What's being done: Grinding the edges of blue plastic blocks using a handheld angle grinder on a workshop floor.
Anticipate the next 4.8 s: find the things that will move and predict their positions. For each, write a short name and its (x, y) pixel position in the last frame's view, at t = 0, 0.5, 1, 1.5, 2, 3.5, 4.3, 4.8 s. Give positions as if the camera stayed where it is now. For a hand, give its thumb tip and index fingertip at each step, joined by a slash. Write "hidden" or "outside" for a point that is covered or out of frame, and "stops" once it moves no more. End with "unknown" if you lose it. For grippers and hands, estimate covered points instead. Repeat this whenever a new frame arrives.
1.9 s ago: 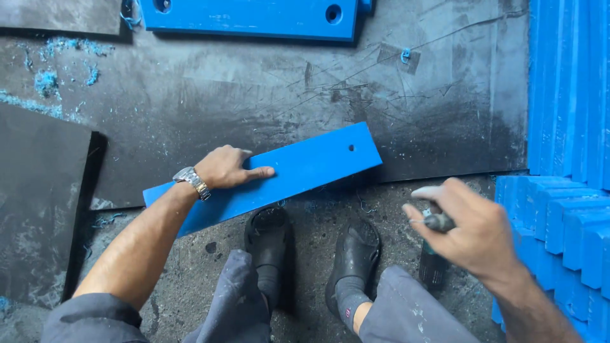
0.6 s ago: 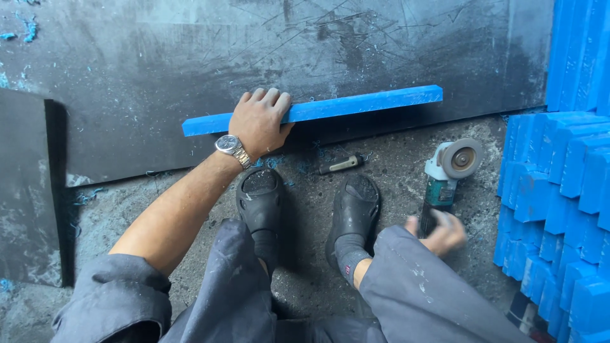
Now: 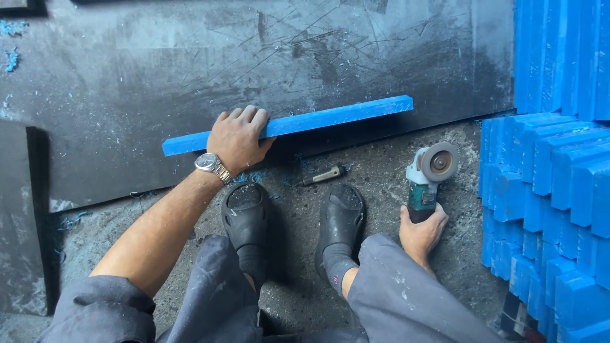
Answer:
long blue plastic block: (288, 125) (286, 127) (286, 125) (286, 127) (286, 121) (284, 133) (286, 136) (342, 128)
grey and teal angle grinder: (427, 183) (452, 171) (438, 154) (435, 150) (388, 157) (387, 159) (440, 162) (409, 165)
left hand: (272, 139)/(263, 120) (270, 141)/(260, 123) (267, 140)/(260, 121) (267, 140)/(261, 123) (271, 139)/(262, 121) (259, 143)/(263, 126) (262, 145)/(266, 127) (299, 136)/(305, 123)
right hand: (402, 209)/(437, 202) (432, 211)/(425, 185) (417, 169)/(428, 152) (420, 158)/(431, 144) (388, 172)/(402, 153) (366, 181)/(389, 162) (427, 171)/(439, 159) (416, 176)/(427, 160)

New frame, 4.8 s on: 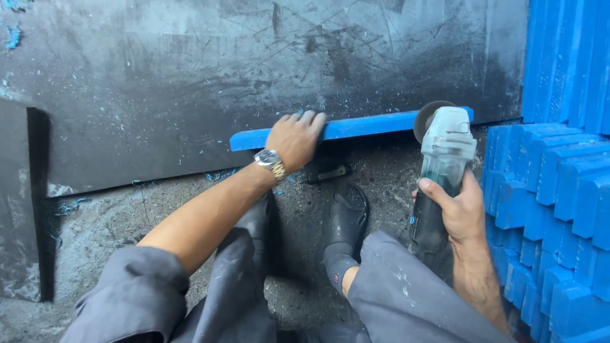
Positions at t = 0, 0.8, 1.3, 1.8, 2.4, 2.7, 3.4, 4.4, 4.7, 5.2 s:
long blue plastic block: (353, 128) (345, 127) (349, 127) (340, 128) (348, 130) (345, 131) (348, 130) (342, 128) (341, 130) (347, 126)
grey and teal angle grinder: (442, 173) (392, 170) (342, 177) (370, 173) (362, 172) (293, 177) (285, 177) (435, 179) (381, 180) (322, 180)
left hand: (309, 132)/(316, 119) (240, 145)/(246, 129) (241, 144)/(245, 130) (239, 149)/(242, 134) stops
right hand: (425, 181)/(435, 166) (370, 187)/(387, 163) (335, 203)/(351, 171) (357, 193)/(371, 162) (350, 196)/(361, 160) (288, 205)/(298, 167) (282, 206)/(292, 166) (420, 193)/(423, 176) (373, 207)/(372, 182) (313, 198)/(317, 174)

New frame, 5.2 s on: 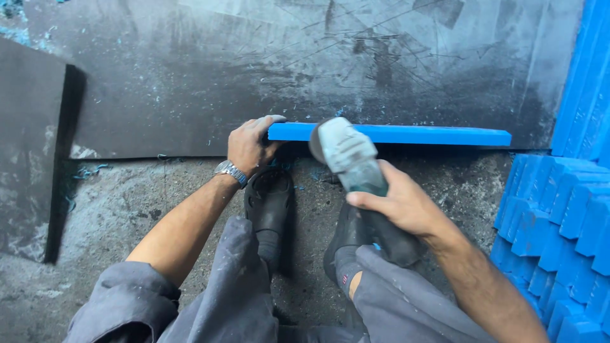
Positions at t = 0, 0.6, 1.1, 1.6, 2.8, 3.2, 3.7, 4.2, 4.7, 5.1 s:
long blue plastic block: (389, 134) (388, 141) (385, 140) (441, 48) (560, 122) (556, 115) (581, 122) (575, 118) (556, 113) (567, 120)
grey and teal angle grinder: (362, 183) (484, 205) (518, 207) (539, 231) (606, 288) (555, 267) (537, 252) (538, 247) (542, 260) (520, 256)
left hand: (280, 139)/(283, 119) (293, 141)/(294, 121) (294, 140)/(293, 121) (374, 42)/(357, 9) (522, 179)/(585, 148) (520, 169)/(592, 142) (517, 169)/outside (514, 168)/outside (517, 168)/(597, 148) (531, 182)/(599, 152)
right hand: (353, 199)/(356, 176) (478, 206)/(476, 196) (509, 202)/(503, 197) (519, 246)/(509, 219) (535, 300)/(571, 267) (492, 291)/(525, 260) (471, 281)/(507, 256) (474, 278)/(509, 246) (475, 291)/(504, 257) (464, 294)/(495, 260)

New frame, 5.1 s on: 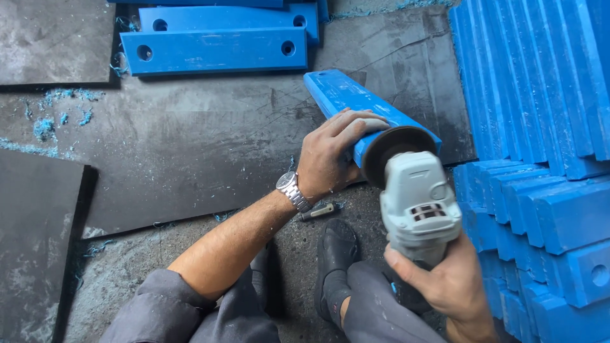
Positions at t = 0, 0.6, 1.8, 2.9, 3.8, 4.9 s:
long blue plastic block: (364, 114) (373, 118) (382, 37) (284, 177) (285, 185) (310, 180)
grey and teal angle grinder: (416, 214) (461, 235) (498, 246) (416, 207) (405, 194) (432, 199)
left hand: (376, 156)/(383, 124) (379, 162)/(397, 134) (356, 65)/(340, 32) (274, 187)/(275, 173) (240, 201)/(232, 190) (263, 198)/(260, 186)
right hand: (391, 258)/(403, 224) (437, 270)/(447, 233) (491, 261)/(481, 235) (404, 212)/(408, 203) (391, 194)/(398, 189) (421, 200)/(423, 194)

